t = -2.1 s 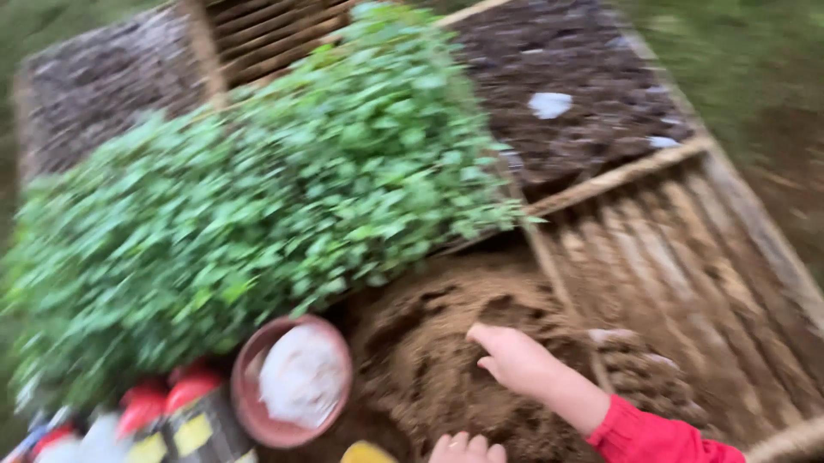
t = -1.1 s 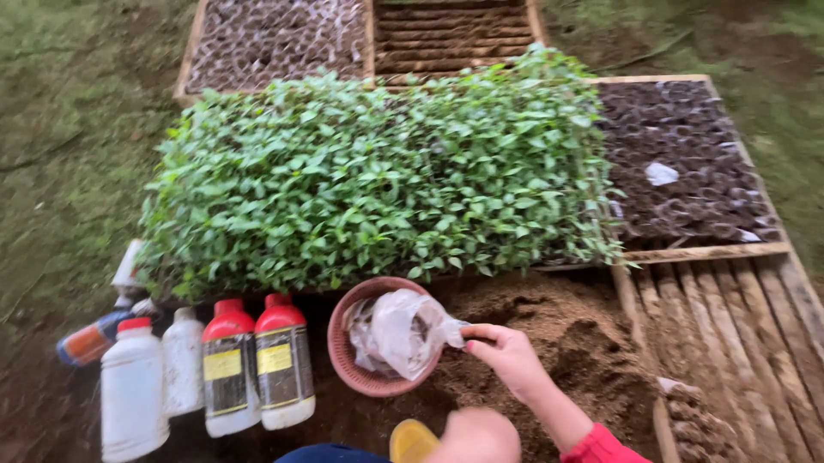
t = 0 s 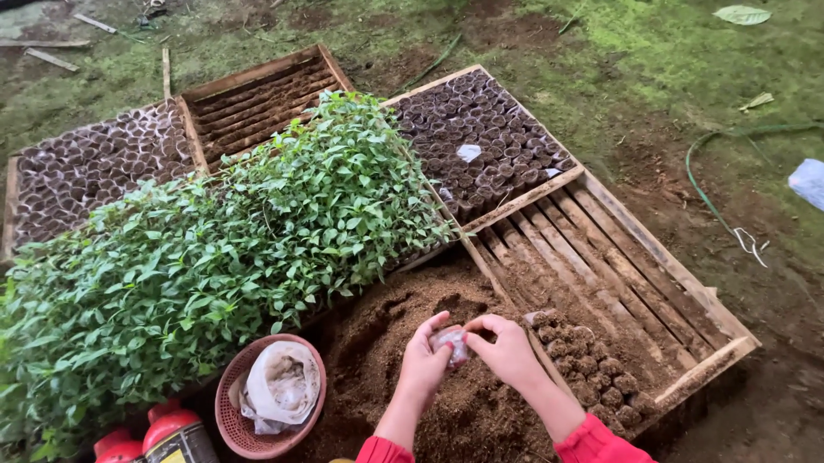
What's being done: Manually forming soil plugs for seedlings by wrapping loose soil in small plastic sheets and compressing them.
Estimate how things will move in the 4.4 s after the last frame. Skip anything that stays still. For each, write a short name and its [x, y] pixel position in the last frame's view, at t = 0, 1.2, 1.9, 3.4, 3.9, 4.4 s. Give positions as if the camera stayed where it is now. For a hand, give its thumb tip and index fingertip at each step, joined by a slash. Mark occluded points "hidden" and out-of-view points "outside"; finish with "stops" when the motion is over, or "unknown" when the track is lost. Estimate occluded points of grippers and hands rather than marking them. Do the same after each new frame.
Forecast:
small clear plastic seedling sleeve: [452, 343] [428, 337] [437, 339] [458, 354] stops
left hand: [450, 349]/[445, 313] [419, 335]/[418, 333] [425, 345]/[426, 340] [452, 362]/[457, 348] stops
right hand: [471, 340]/[463, 331] [444, 367]/[435, 337] [448, 342]/[451, 329] [480, 309]/[473, 322] [458, 354]/[461, 344] [481, 310]/[474, 324]

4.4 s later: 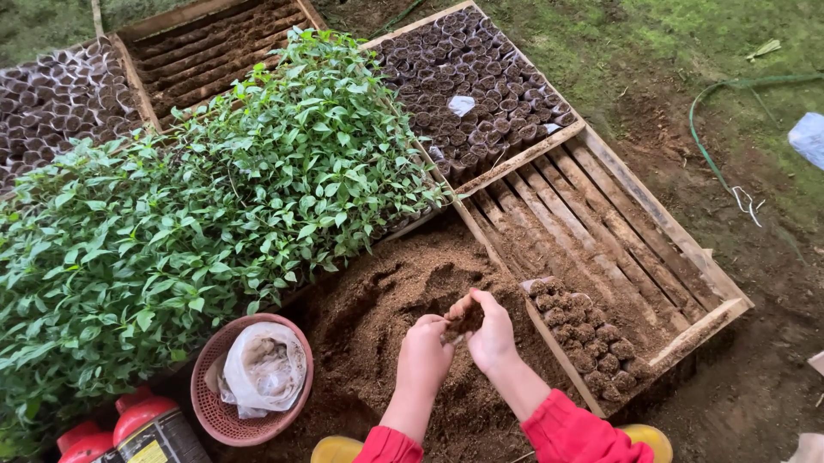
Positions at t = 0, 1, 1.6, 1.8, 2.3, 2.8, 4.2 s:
left hand: [445, 345]/[449, 329] [439, 342]/[443, 321] [448, 341]/[452, 321] [448, 340]/[451, 317] [460, 336]/[465, 317] [465, 342]/[461, 321] [458, 339]/[453, 319]
right hand: [476, 290]/[468, 306] [463, 326]/[458, 324] [471, 338]/[458, 326] [474, 330]/[461, 315] [472, 324]/[467, 314] [465, 326]/[464, 315] [463, 333]/[463, 315]

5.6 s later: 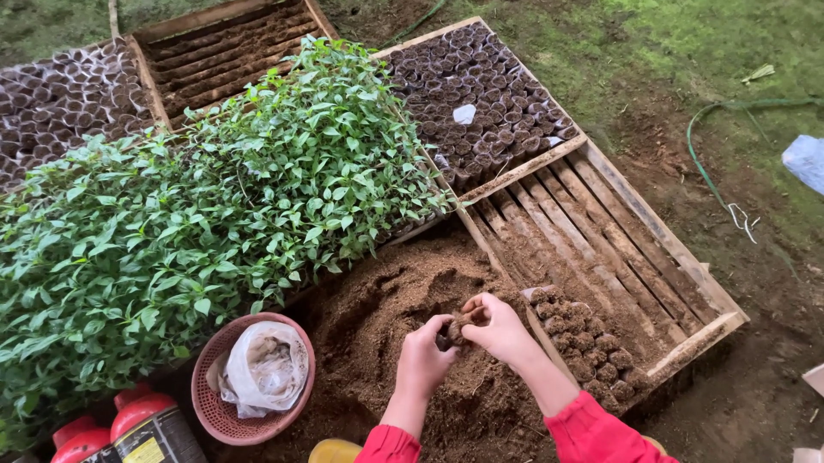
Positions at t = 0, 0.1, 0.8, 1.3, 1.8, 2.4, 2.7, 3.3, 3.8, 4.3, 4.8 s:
small clear plastic seedling sleeve: [451, 334] [452, 337] [443, 333] [448, 332] [460, 331] [464, 336] [477, 338] [525, 287] [524, 285] [531, 289] [531, 289]
small clear plastic seedling sleeve: hidden hidden hidden hidden hidden hidden hidden hidden [485, 317] [478, 325] [455, 324]
left hand: [461, 343]/[457, 316] [461, 349]/[458, 316] [449, 349]/[450, 314] [455, 346]/[451, 314] [465, 349]/[465, 316] [477, 346]/[466, 311] [482, 350]/[481, 316] [482, 311]/[492, 312] [470, 287]/[487, 290] [476, 322]/[472, 293] [435, 353]/[442, 320]
right hand: [469, 333]/[465, 314] [470, 331]/[468, 313] [479, 369]/[470, 365] [468, 333]/[482, 343] [510, 327]/[515, 343] [499, 351]/[469, 306] [498, 345]/[484, 328] [539, 292]/[522, 284] [554, 302]/[524, 273] [511, 308]/[504, 305] [476, 328]/[478, 299]

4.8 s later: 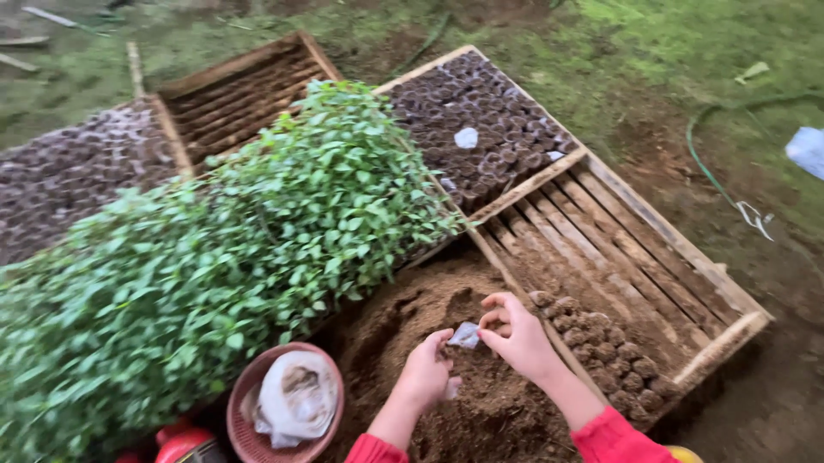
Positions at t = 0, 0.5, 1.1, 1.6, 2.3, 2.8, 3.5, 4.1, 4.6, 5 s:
small clear plastic seedling sleeve: [465, 336] [444, 347] [426, 327] [438, 330] [456, 339] [458, 346] [458, 345] [458, 341] [459, 346] [463, 345]
left hand: [448, 365]/[452, 333] [442, 342]/[423, 328] [409, 324]/[423, 326] [435, 331]/[437, 338] [442, 343]/[443, 345] [448, 351]/[451, 346] [446, 355]/[453, 350] [449, 352]/[455, 350] [450, 359]/[453, 353] [449, 360]/[455, 350]
right hand: [484, 337]/[484, 309] [461, 367]/[455, 351] [450, 363]/[463, 328] [469, 326]/[463, 329] [488, 287]/[483, 293] [490, 290]/[484, 306] [489, 297]/[482, 303] [458, 344]/[463, 333] [490, 300]/[491, 323] [476, 309]/[473, 316]

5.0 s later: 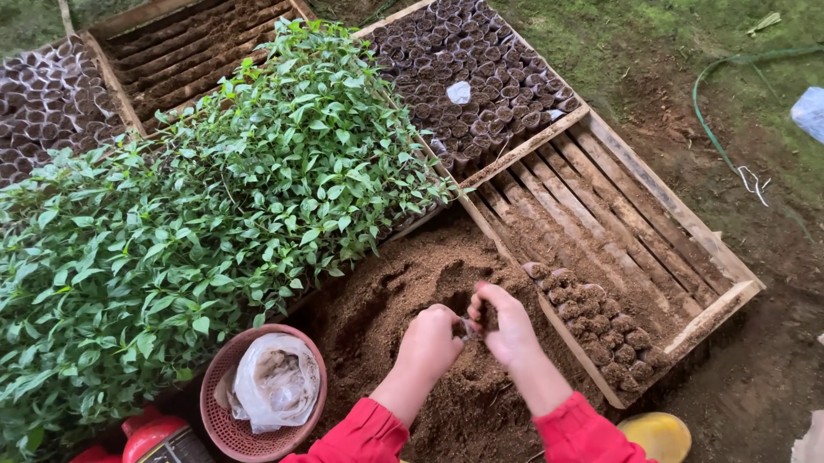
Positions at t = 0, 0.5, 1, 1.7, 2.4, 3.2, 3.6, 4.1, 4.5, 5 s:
small clear plastic seedling sleeve: [465, 329] [460, 326] [458, 326] [453, 318] [450, 325] [451, 320] [457, 318] [528, 271] [544, 262] [542, 268]
left hand: [450, 345]/[456, 333] [458, 338]/[469, 322] [464, 338]/[466, 329] [453, 331]/[464, 312] [446, 337]/[457, 318] [457, 333]/[462, 313] [467, 324]/[474, 309] [487, 306]/[485, 288] [506, 287]/[505, 286] [495, 271]/[509, 273]
right hand: [479, 292]/[476, 299] [467, 315]/[477, 314] [495, 276]/[483, 311] [456, 316]/[457, 292] [464, 354]/[462, 348] [489, 330]/[466, 295] [472, 317]/[471, 299] [534, 274]/[532, 261] [560, 258]/[543, 251] [583, 258]/[547, 238]

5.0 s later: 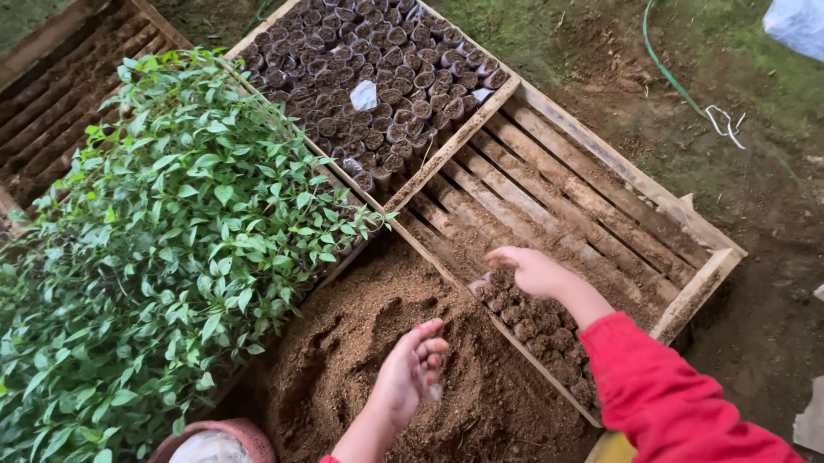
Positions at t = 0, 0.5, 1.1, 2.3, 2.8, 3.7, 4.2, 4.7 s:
small clear plastic seedling sleeve: [430, 383] [384, 374] [353, 427] [358, 402] [311, 412] [328, 428] [348, 411] [352, 402]
left hand: [420, 324]/[441, 318] [356, 363]/[359, 321] [325, 450]/[312, 394] [324, 425]/[323, 383] [295, 424]/[309, 419] [314, 424]/[318, 418] [327, 429]/[329, 422] [331, 432]/[353, 416]
right hand: [528, 275]/[487, 256] [399, 388]/[394, 371] [369, 423]/[370, 383] [376, 404]/[368, 388] [387, 361]/[378, 344] [380, 388]/[385, 391] [358, 407]/[364, 421] [362, 398]/[360, 408]

